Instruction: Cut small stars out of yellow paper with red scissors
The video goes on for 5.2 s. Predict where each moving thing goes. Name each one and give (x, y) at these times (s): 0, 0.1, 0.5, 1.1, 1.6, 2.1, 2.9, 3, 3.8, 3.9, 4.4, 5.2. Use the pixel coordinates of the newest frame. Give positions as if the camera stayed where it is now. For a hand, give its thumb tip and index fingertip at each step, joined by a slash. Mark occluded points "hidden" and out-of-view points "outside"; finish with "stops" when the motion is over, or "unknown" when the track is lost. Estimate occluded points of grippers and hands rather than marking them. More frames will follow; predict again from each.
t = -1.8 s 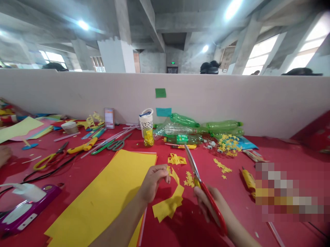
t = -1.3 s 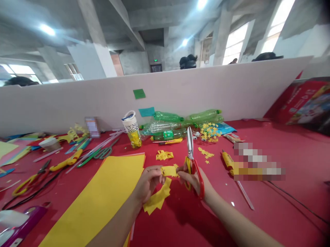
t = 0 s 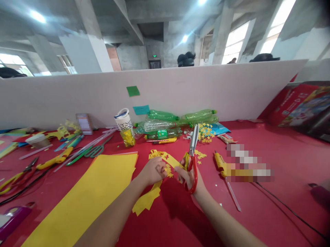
red-handled scissors: (192, 156) (190, 155) (190, 157) (175, 165) (174, 167) (167, 179) (162, 184) (162, 184) (162, 184) (162, 184) (163, 184) (164, 181)
yellow paper strip with star cutout: (173, 162) (171, 162) (170, 161) (157, 176) (153, 182) (134, 163) (133, 170) (133, 170) (133, 170) (132, 170) (133, 170) (141, 163)
small stack of yellow paper strips: (147, 200) (147, 200) (161, 190) (156, 200) stops
left hand: (165, 171)/(161, 173) (161, 171)/(160, 172) (161, 195)/(165, 190) (155, 173)/(155, 175) (159, 183)/(157, 192) (139, 162)/(141, 166) (142, 165)/(143, 174) (142, 165)/(142, 177) (142, 167)/(143, 173) (142, 167)/(143, 173) (143, 167)/(144, 172) (141, 163)/(142, 168)
right hand: (175, 166)/(182, 164) (174, 168)/(180, 165) (173, 167)/(180, 168) (163, 180)/(170, 177) (166, 186)/(169, 180) (161, 193)/(169, 189) (156, 195)/(168, 200) (156, 195)/(169, 200) (158, 191)/(168, 201) (157, 192)/(168, 201) (158, 194)/(168, 202) (160, 191)/(172, 198)

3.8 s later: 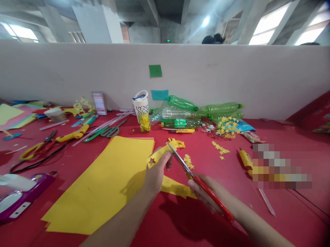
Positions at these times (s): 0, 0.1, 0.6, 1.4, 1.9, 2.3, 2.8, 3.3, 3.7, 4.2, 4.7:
yellow paper strip with star cutout: (159, 155) (159, 155) (159, 155) (168, 149) (168, 151) (169, 150) (168, 163) (163, 165) (163, 165) (165, 162) (169, 163)
left hand: (169, 153)/(170, 160) (170, 152)/(170, 160) (169, 153)/(170, 159) (168, 149)/(169, 154) (168, 149)/(168, 155) (167, 149)/(168, 155) (170, 152)/(168, 158) (168, 151)/(165, 159) (169, 152)/(163, 160) (169, 151)/(168, 156) (169, 151)/(166, 160)

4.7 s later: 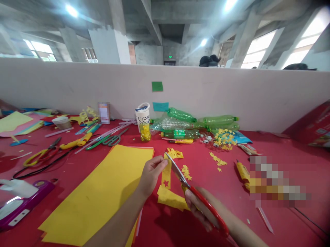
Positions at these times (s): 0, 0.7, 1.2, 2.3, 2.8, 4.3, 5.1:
yellow paper strip with star cutout: (167, 172) (168, 172) (165, 172) (154, 159) (153, 157) (153, 150) (153, 150)
left hand: (167, 160)/(164, 170) (169, 160)/(170, 166) (167, 160)/(167, 166) (163, 157)/(166, 169) (160, 157)/(162, 167) (161, 157)/(163, 162) (162, 157)/(163, 162)

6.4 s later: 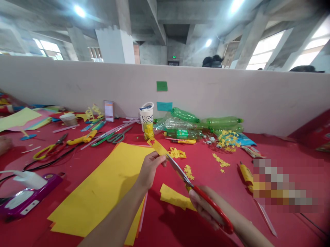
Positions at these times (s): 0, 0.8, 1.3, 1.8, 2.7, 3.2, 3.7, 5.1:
yellow paper strip with star cutout: (159, 147) (158, 159) (158, 159) (157, 158) (165, 143) stops
left hand: (165, 156)/(166, 161) (167, 157)/(168, 170) (167, 158)/(168, 168) (166, 159)/(168, 168) (163, 154)/(164, 158) (164, 155)/(164, 160) (164, 155)/(162, 161) (167, 157)/(168, 166)
right hand: (188, 189)/(198, 207) (189, 190)/(193, 207) (187, 188)/(194, 207) (187, 189)/(196, 207) (186, 188)/(194, 206) (187, 191)/(194, 208) (186, 189)/(194, 207) (186, 190)/(190, 206)

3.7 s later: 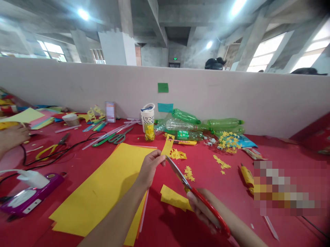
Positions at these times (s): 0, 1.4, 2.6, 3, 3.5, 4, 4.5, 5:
yellow paper strip with star cutout: (168, 146) (165, 147) (173, 148) (174, 151) (177, 156) (177, 159) (177, 162) (176, 161)
left hand: (164, 156)/(163, 162) (167, 158)/(168, 167) (163, 154)/(165, 159) (165, 155)/(166, 162) (165, 155)/(165, 161) (166, 156)/(166, 162) stops

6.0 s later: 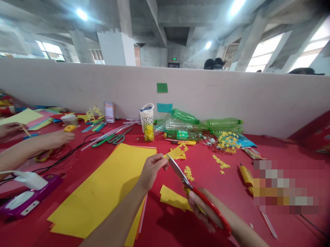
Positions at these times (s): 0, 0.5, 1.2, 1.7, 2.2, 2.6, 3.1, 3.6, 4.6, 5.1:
yellow paper strip with star cutout: (176, 152) (175, 150) (176, 153) (169, 155) (169, 163) (169, 166) (168, 167) (166, 168) (177, 162) (177, 163)
left hand: (167, 159)/(168, 168) (167, 158)/(168, 169) (165, 158)/(166, 167) (164, 156)/(165, 162) (163, 156)/(164, 163) (163, 157)/(164, 163) (163, 157)/(161, 163) (161, 156)/(161, 162) (166, 159)/(166, 164) (167, 159)/(165, 165)

